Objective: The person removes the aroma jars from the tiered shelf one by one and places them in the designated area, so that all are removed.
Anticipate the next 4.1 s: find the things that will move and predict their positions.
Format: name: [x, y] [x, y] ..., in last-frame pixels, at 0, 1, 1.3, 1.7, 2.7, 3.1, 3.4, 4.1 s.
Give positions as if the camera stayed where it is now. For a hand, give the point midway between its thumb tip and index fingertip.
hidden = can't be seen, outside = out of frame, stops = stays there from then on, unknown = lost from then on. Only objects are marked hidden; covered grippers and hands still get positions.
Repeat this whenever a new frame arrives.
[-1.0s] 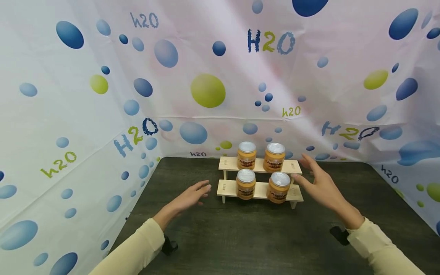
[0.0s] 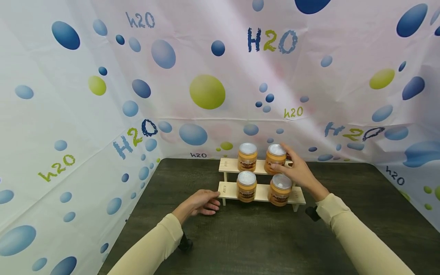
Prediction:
orange aroma jar with silver lid: [275, 159] [276, 159] [276, 159] [277, 157] [287, 151] [292, 151] [298, 152] [312, 154]
right hand: [277, 153] [273, 153] [273, 153] [276, 151] [285, 145] [290, 145] [296, 145] [310, 147]

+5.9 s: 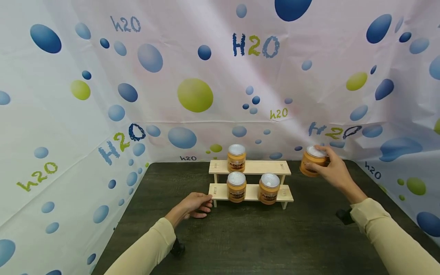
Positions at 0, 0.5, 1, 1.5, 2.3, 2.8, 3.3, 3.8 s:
orange aroma jar with silver lid: [313, 161] [314, 164] [314, 166] [314, 170] [311, 175] [309, 177] [308, 179] [308, 184]
right hand: [311, 155] [312, 157] [311, 160] [311, 163] [309, 168] [307, 170] [305, 174] [304, 178]

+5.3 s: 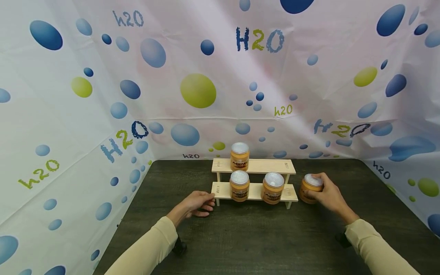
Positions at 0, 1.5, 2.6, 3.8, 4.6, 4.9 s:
right hand: [309, 184] [309, 184] [256, 144] [235, 152] stops

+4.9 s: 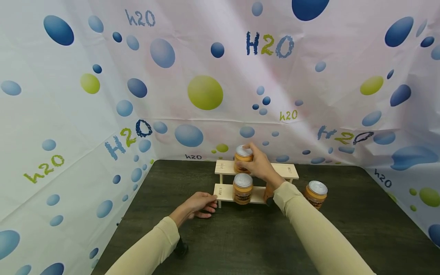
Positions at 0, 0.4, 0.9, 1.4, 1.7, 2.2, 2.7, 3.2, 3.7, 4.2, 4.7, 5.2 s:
orange aroma jar with silver lid: [243, 159] [248, 157] [257, 153] [264, 151] [270, 150] [276, 148] [283, 151] [293, 151] [305, 153] [318, 158] [327, 160] [335, 164]
right hand: [239, 155] [244, 152] [254, 148] [260, 145] [266, 144] [273, 142] [281, 143] [292, 143] [305, 143] [319, 147] [327, 150] [335, 155]

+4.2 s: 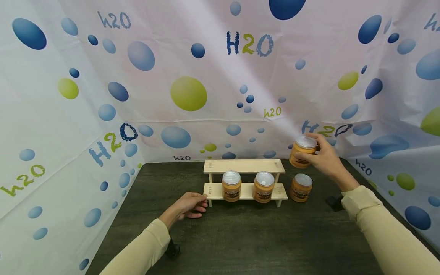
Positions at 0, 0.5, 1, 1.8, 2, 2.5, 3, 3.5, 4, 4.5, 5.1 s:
orange aroma jar with silver lid: [302, 153] [311, 154] [319, 158] [332, 169] [332, 172] [331, 178] [327, 182] [325, 186] stops
right hand: [302, 142] [309, 145] [318, 149] [332, 160] [332, 164] [331, 170] [328, 176] [325, 178] [325, 180] stops

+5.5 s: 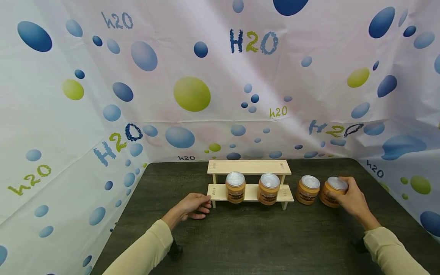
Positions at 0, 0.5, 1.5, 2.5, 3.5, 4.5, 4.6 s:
right hand: [334, 185] [334, 185] [334, 187] [336, 166] [228, 182] stops

